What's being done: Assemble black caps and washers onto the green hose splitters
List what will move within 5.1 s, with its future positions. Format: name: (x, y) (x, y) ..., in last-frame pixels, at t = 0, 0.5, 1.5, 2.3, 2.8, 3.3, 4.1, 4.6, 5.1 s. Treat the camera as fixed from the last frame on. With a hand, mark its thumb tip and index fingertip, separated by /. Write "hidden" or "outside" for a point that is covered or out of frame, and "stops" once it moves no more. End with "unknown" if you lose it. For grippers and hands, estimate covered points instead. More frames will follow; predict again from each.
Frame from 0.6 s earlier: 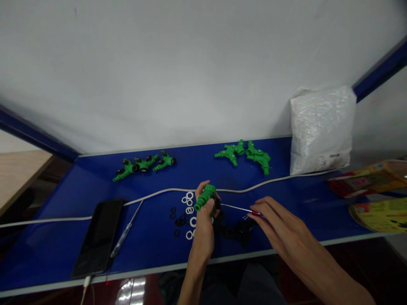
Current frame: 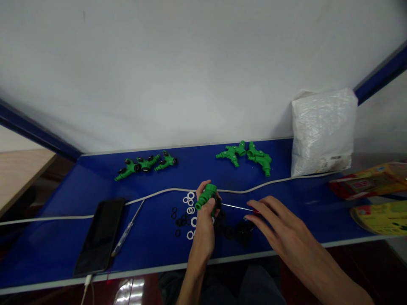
green hose splitter with black knobs: (208, 197) (207, 196) (202, 196) (226, 202) (234, 215) (232, 214) (233, 218) stops
red-handled screwdriver: (252, 211) (251, 211) (279, 207) (271, 213) stops
small black O-ring: (178, 233) (178, 233) (178, 233) (178, 233) (171, 237) (163, 241) (216, 217) hidden hidden
left hand: (211, 197)/(207, 182) (211, 196)/(206, 182) (181, 190)/(204, 179) (216, 194)/(223, 187) (175, 209)/(177, 208) (178, 234)/(175, 233) (215, 213)/(220, 210) (222, 220)/(226, 214) (225, 220)/(228, 217)
right hand: (260, 217)/(245, 208) (258, 216)/(245, 212) (277, 209)/(277, 207) (228, 212)/(230, 195) (231, 212)/(230, 215) (228, 218)/(226, 212) (235, 213)/(231, 203) (222, 221)/(218, 214) (225, 219)/(220, 219)

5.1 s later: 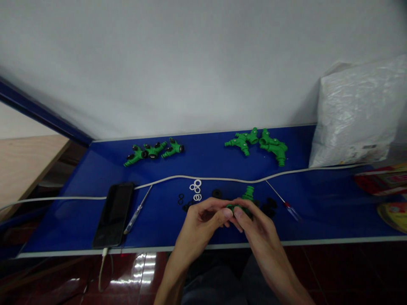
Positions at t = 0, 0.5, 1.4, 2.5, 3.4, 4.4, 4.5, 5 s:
green hose splitter with black knobs: (242, 207) (244, 208) (243, 212) (240, 213) (238, 224) (226, 232) (227, 233) (236, 237)
small black O-ring: (184, 210) (184, 210) (184, 210) (184, 210) hidden (226, 206) (228, 206) (234, 208)
left hand: (233, 209)/(236, 206) (235, 211)/(239, 209) (230, 208)/(235, 216) (221, 209)/(227, 215) (193, 202)/(195, 197) (228, 204)/(226, 197) (229, 206)/(229, 201) (231, 205)/(232, 217)
right hand: (234, 207)/(228, 207) (235, 209)/(229, 207) (234, 213)/(228, 212) (226, 215)/(224, 211) (239, 216)/(238, 198) (231, 218)/(223, 204) (234, 214)/(224, 203) (237, 210)/(225, 210)

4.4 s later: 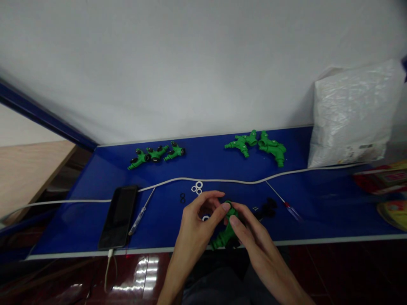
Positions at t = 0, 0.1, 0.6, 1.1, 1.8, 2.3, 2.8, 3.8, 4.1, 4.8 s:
green hose splitter with black knobs: (228, 231) (229, 232) (237, 236) (236, 235) (235, 237) (233, 241) (236, 242) (245, 243) (244, 242) (234, 238)
left hand: (229, 203)/(226, 197) (230, 205)/(230, 201) (231, 204)/(233, 217) (234, 205)/(234, 217) (239, 208)/(234, 217) (238, 209)/(230, 220) (240, 211)/(242, 201) (233, 206)/(250, 232) (236, 206)/(243, 233) (234, 217)/(237, 209)
right hand: (232, 217)/(225, 204) (235, 213)/(225, 203) (237, 209)/(226, 210) (237, 211)/(226, 211) (238, 213)/(227, 213) (234, 216)/(223, 216) (239, 217)/(225, 213) (248, 217)/(233, 211) (248, 220)/(233, 214) (237, 208)/(224, 213)

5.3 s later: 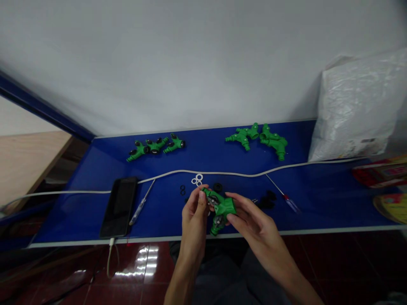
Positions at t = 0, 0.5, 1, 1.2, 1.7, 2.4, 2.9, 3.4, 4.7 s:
green hose splitter with black knobs: (220, 209) (225, 209) (238, 206) (239, 205) (237, 207) (239, 215) (233, 210) (227, 170) (222, 157)
white washer: (199, 177) (199, 177) (199, 177) (201, 176) (225, 197) (243, 211) (240, 208) (233, 168) (224, 155)
left hand: (206, 191)/(207, 187) (207, 196)/(210, 191) (195, 185)/(193, 181) (202, 180)/(199, 175) (217, 193)/(213, 194) (236, 206)/(232, 203) (228, 206)/(232, 203) (222, 170)/(221, 162) (224, 159)/(224, 159)
right hand: (229, 214)/(225, 196) (232, 208)/(226, 198) (244, 203)/(236, 203) (241, 210)/(235, 200) (237, 213)/(227, 195) (231, 220)/(225, 195) (238, 209)/(226, 195) (233, 168)/(222, 163) (224, 159)/(221, 154)

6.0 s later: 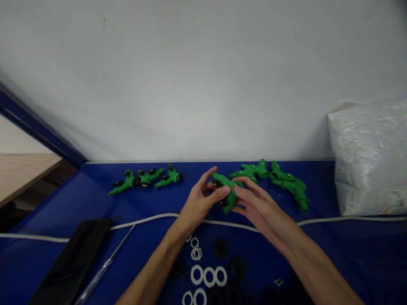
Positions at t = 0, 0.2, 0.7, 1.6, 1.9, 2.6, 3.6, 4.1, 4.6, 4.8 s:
green hose splitter with black knobs: (228, 191) (225, 194) (228, 184) (221, 183) (222, 187) (228, 186) (222, 183) (229, 182) (227, 182) (226, 187)
left hand: (230, 186)/(218, 167) (228, 186)/(221, 172) (238, 201)/(222, 165) (225, 184)/(220, 175) (224, 183)/(224, 175) (228, 189)/(225, 172) (222, 182)/(224, 178) (231, 177)/(228, 189) (227, 181)/(229, 179) (228, 182)/(229, 187)
right hand: (232, 185)/(233, 184) (229, 190)/(228, 186) (238, 180)/(236, 163) (226, 194)/(226, 176) (221, 199)/(227, 168) (234, 183)/(236, 177) (226, 190)/(219, 186) (237, 184)/(232, 189) (233, 189)/(232, 194) (229, 193)/(233, 192)

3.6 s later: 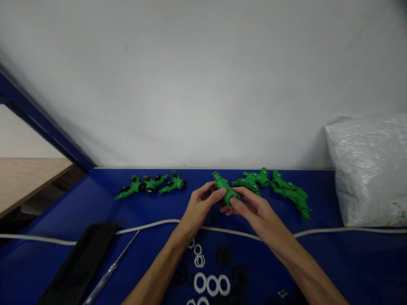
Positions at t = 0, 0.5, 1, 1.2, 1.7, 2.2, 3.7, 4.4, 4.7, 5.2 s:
green hose splitter with black knobs: (225, 190) (232, 189) (229, 189) (229, 194) (230, 195) (230, 193) (222, 208) (224, 202) (231, 195) (223, 198)
left hand: (225, 189)/(227, 185) (234, 185)/(231, 196) (230, 188)/(232, 186) (230, 189)/(232, 195) (224, 190)/(225, 183) (237, 203)/(231, 185) (227, 195)/(227, 185) (217, 187)/(226, 197) (224, 196)/(227, 181) (222, 193)/(223, 185)
right hand: (229, 197)/(222, 193) (240, 191)/(235, 196) (235, 196)/(235, 201) (232, 200)/(236, 199) (232, 198)/(225, 181) (238, 188)/(235, 182) (223, 211)/(221, 188) (228, 202)/(225, 182) (232, 199)/(229, 179) (226, 204)/(227, 190)

